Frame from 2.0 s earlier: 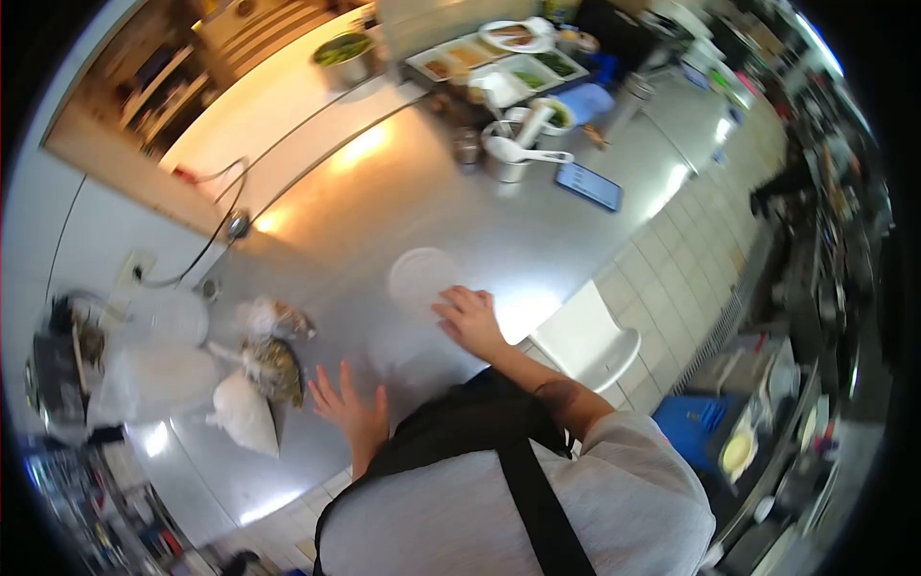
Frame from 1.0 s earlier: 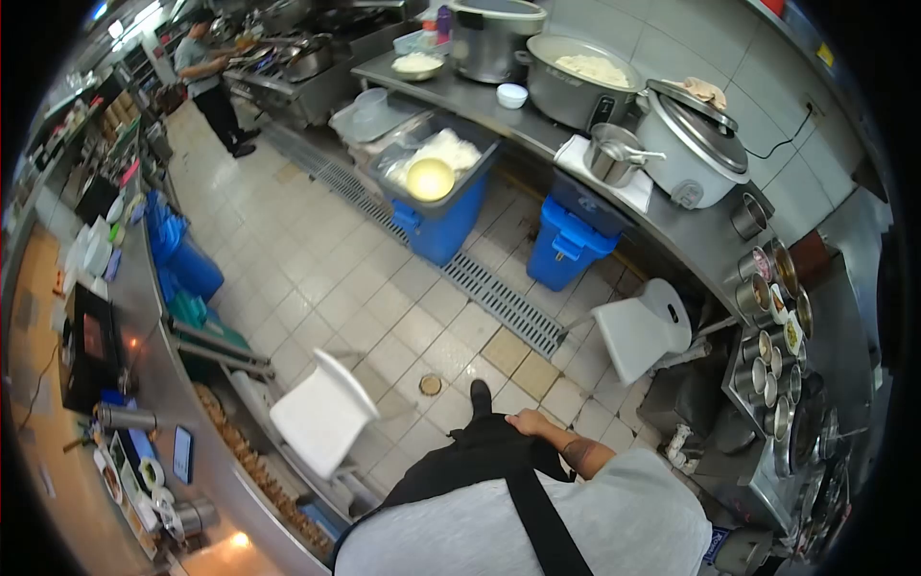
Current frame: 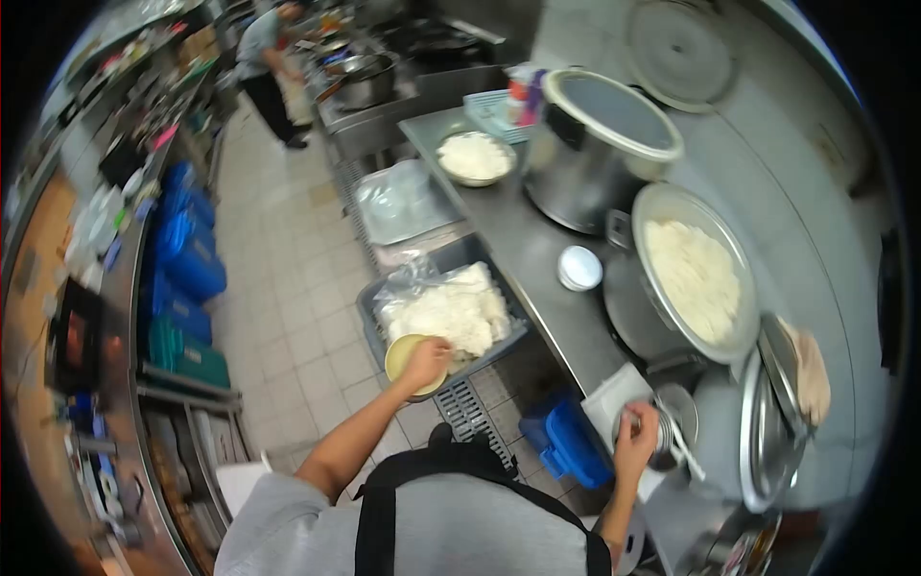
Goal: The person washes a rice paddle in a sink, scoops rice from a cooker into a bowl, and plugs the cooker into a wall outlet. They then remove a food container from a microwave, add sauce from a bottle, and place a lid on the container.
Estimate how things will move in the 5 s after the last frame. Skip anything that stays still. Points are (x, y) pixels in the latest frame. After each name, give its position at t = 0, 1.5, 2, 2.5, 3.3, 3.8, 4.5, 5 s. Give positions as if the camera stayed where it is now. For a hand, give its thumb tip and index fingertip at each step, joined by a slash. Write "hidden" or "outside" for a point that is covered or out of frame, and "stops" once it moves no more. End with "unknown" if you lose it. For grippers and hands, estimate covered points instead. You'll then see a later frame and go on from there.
gray plastic tub of rice: (443, 314) (454, 311) (473, 306) (462, 297) stops
yellow bowl: (414, 364) (477, 332) stops
black power cord with plug: hidden hidden hidden hidden (554, 135) (588, 76) (581, 58) (550, 24)
left hand: (448, 355)/(446, 349) (389, 286)/(390, 285) (430, 255)/(427, 248) (389, 161)/(386, 152) (444, 134)/(445, 123) (445, 135)/(446, 125) (551, 25)/(564, 53) (541, 10)/(555, 10)
right hand: (623, 417)/(627, 409) (509, 351)/(515, 360) (538, 344)/(540, 347) (492, 364)/(507, 378) (531, 109)/(539, 120) (578, 56)/(577, 61) (555, 45)/(557, 49) (551, 37)/(559, 48)

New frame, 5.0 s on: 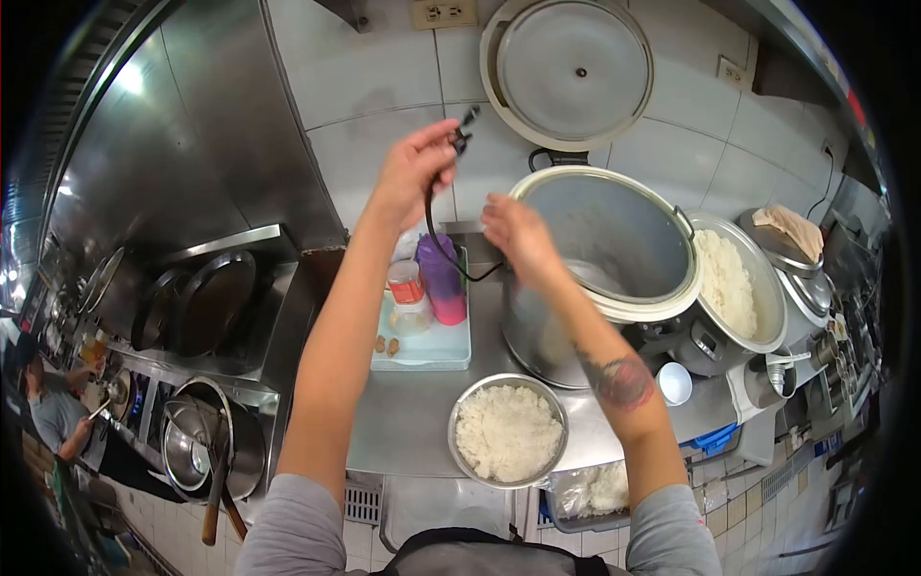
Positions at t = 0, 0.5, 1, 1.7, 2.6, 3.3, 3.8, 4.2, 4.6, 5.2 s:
black power cord with plug: (443, 166) (514, 129) (503, 98) (484, 101) (454, 110) stops
white slotted rice paddle: (787, 359) (787, 359) (787, 359) (787, 359) (787, 359) (787, 359) (787, 359) (787, 359) (777, 347) (819, 328)
left hand: (457, 156)/(462, 135) (434, 231)/(413, 169) (398, 452)/(391, 436) (397, 452)/(393, 440) unknown
right hand: (499, 201)/(488, 202) (440, 56)/(466, 61) (443, 14)/(453, 19) (439, 15)/(454, 16) unknown

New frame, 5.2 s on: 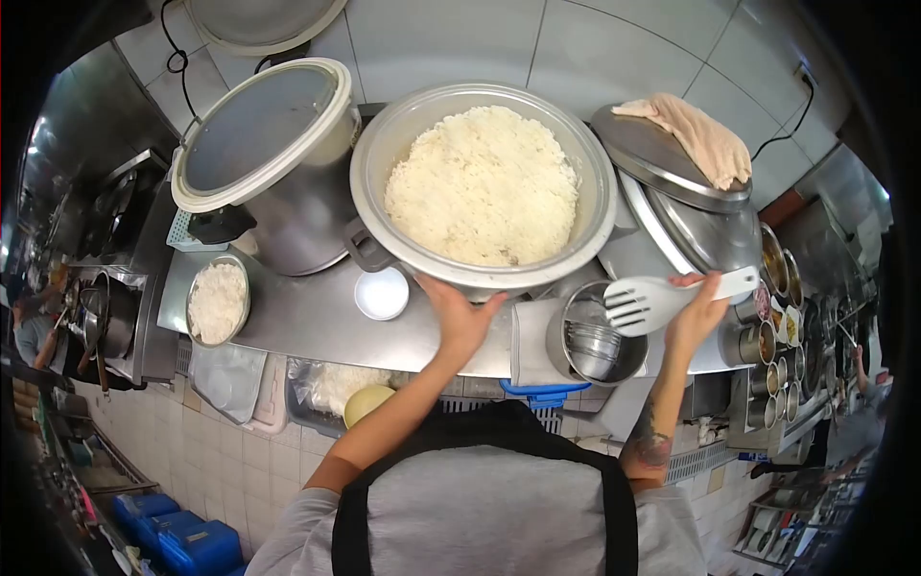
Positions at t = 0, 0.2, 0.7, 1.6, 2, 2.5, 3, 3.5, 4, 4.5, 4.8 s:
white slotted rice paddle: (676, 295) (650, 167) (500, 89) (472, 103) (490, 78) (511, 123) (519, 109) (462, 86) (535, 138) (499, 97) (551, 148)
left hand: (503, 295)/(426, 259) (507, 291)/(437, 256) (501, 290)/(487, 270) (505, 297)/(490, 277) (505, 294)/(488, 273) (505, 290)/(487, 266) (508, 297)/(488, 275) (504, 293)/(477, 269) (506, 289)/(471, 259) (500, 298)/(483, 280) (503, 288)/(475, 265)
right hand: (703, 271)/(694, 273) (684, 133)/(668, 136) (513, 68)/(503, 82) (480, 81)/(467, 104) (499, 53)/(494, 74) (513, 86)/(513, 110) (531, 84)/(520, 106) (479, 55)/(471, 77) (543, 95)/(536, 125) (517, 68)/(503, 89) (559, 108)/(548, 138)

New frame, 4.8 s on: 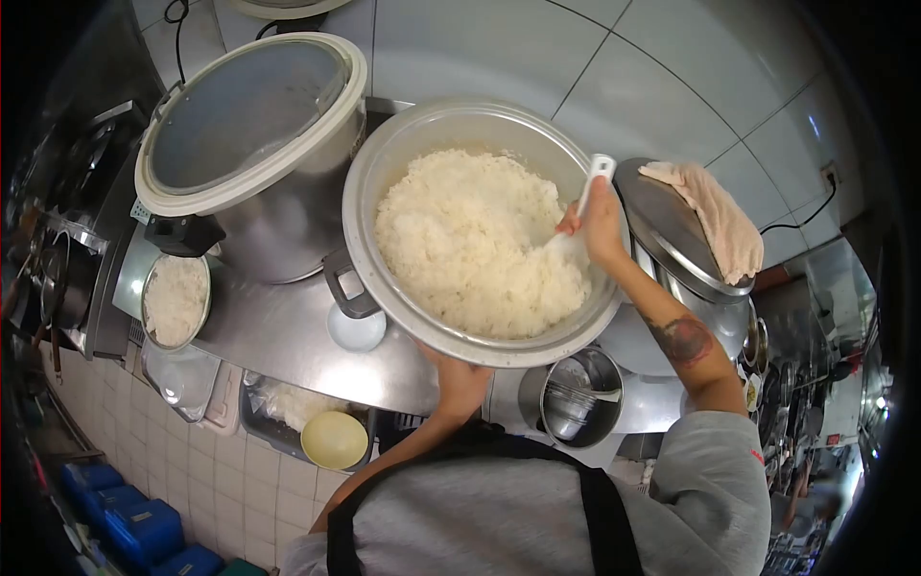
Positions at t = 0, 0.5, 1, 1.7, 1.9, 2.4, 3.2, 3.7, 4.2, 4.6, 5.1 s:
yellow bowl: (334, 439) (334, 439) (334, 439) (334, 439) (334, 439) (334, 439) (334, 439) (334, 439) (322, 429) (537, 307) (552, 258)
white slotted rice paddle: (581, 213) (588, 214) (511, 140) (553, 160) (569, 214) (578, 192) (638, 301) (688, 369) (598, 395) stops
left hand: (494, 351)/(468, 322) (493, 366)/(473, 330) (489, 358)/(477, 338) (491, 356)/(478, 334) (495, 353)/(479, 331) (493, 355)/(477, 334) (311, 419)/(300, 409) (312, 442)/(306, 447) (301, 445)/(311, 437) (462, 342)/(460, 313) (441, 290)/(421, 255)
right hand: (602, 170)/(579, 199) (599, 177)/(584, 193) (545, 105)/(528, 123) (568, 135)/(552, 151) (589, 179)/(570, 198) (583, 153)/(573, 165) (649, 314)/(650, 300) (720, 421)/(728, 401) (630, 455)/(632, 407) (598, 335)/(579, 283) (547, 253)/(555, 236)

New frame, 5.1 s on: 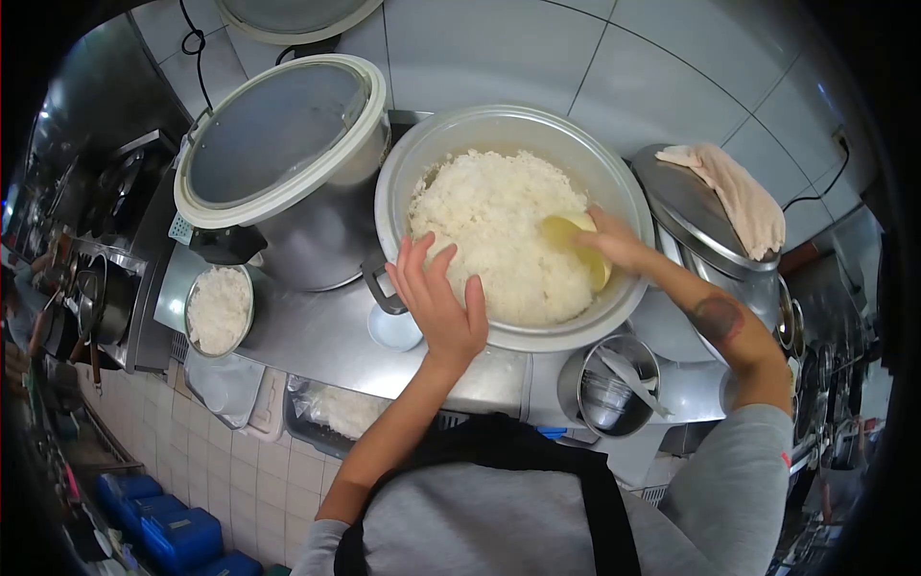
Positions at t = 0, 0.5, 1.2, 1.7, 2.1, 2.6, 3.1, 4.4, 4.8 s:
yellow bowl: (578, 248) (540, 264) (508, 261) (565, 242) (562, 178) (323, 21) (258, 76) (470, 231) (476, 247)
left hand: (472, 279)/(451, 247) (467, 276)/(448, 250) (456, 269)/(446, 246) (472, 263)/(447, 233) (453, 186)/(469, 183) (206, 87)/(244, 79) (130, 126)/(187, 80) (404, 233)/(412, 223) (406, 229)/(409, 219)
right hand: (572, 242)/(580, 226) (530, 249)/(521, 249) (502, 258)/(484, 264) (582, 212)/(548, 211) (609, 177)/(582, 154) (362, 2)/(381, 17) (283, 111)/(269, 45) (465, 231)/(470, 219) (468, 242)/(455, 243)

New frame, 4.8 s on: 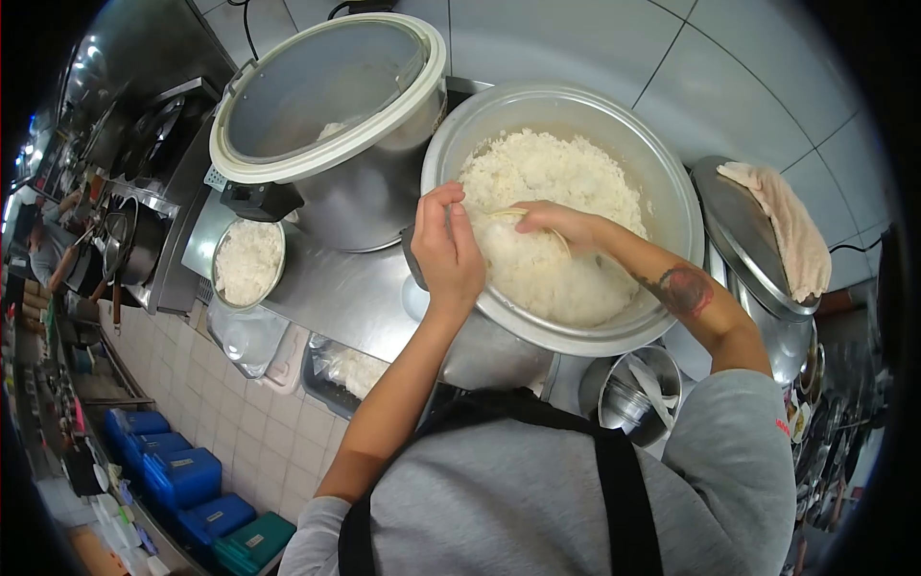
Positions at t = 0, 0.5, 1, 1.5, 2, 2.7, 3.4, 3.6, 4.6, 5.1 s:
yellow bowl: (524, 233) (591, 269) (602, 138) (324, 12) outside (564, 246) (560, 274) (529, 264) (575, 123) outside
left hand: (455, 206)/(459, 196) (457, 200)/(458, 192) (482, 137)/(514, 135) (171, 60)/(208, 40) (180, 61)/(223, 32) (477, 242)/(477, 224) (452, 259)/(453, 228) (452, 260)/(455, 231) (455, 261)/(462, 234) (451, 262)/(455, 230)
right hand: (516, 227)/(503, 225) (610, 231)/(576, 235) (665, 130)/(628, 105) (321, 13)/outside (429, 45)/outside (577, 277)/(567, 218) (562, 273)/(564, 260) (534, 260)/(534, 249) (634, 96)/(585, 96) (299, 21)/outside

